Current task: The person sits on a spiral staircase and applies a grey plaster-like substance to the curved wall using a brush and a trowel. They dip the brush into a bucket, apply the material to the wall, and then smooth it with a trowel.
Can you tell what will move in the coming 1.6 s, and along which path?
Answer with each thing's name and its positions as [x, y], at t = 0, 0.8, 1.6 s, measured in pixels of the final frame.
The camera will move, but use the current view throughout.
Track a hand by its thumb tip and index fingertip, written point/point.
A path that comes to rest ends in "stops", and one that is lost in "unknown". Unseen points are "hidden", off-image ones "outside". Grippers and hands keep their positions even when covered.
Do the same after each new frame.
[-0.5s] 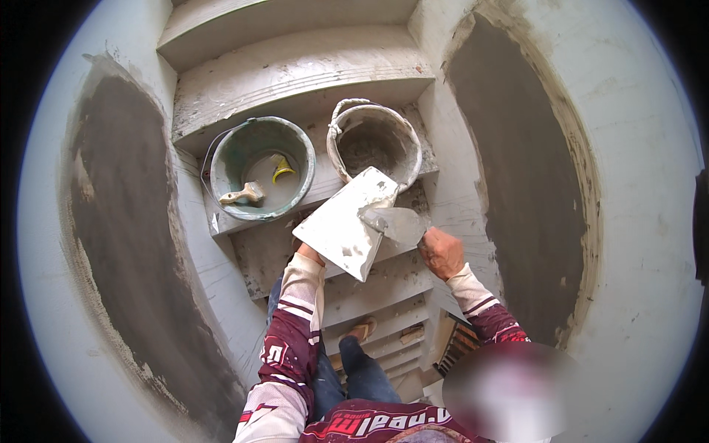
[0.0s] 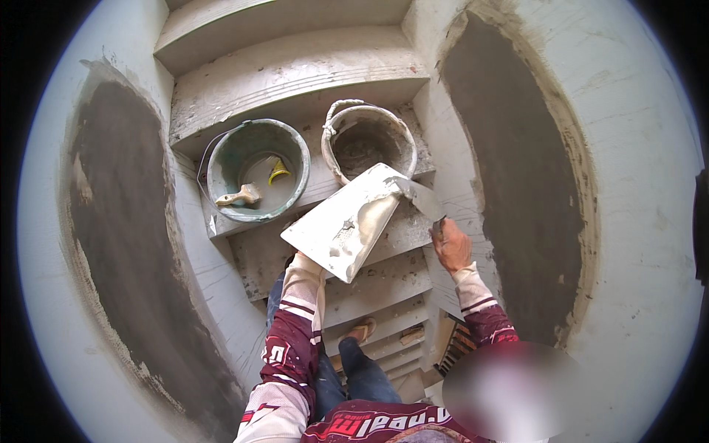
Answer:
white rectangular plastering float: [347, 221] [354, 197] [397, 189]
small metal trowel: [427, 204] [410, 253] [424, 220]
left hand: [337, 213]/[342, 207] [339, 193]/[352, 199] [388, 214]/[377, 197]
right hand: [433, 235]/[440, 230] [422, 286]/[427, 281] [417, 260]/[428, 244]

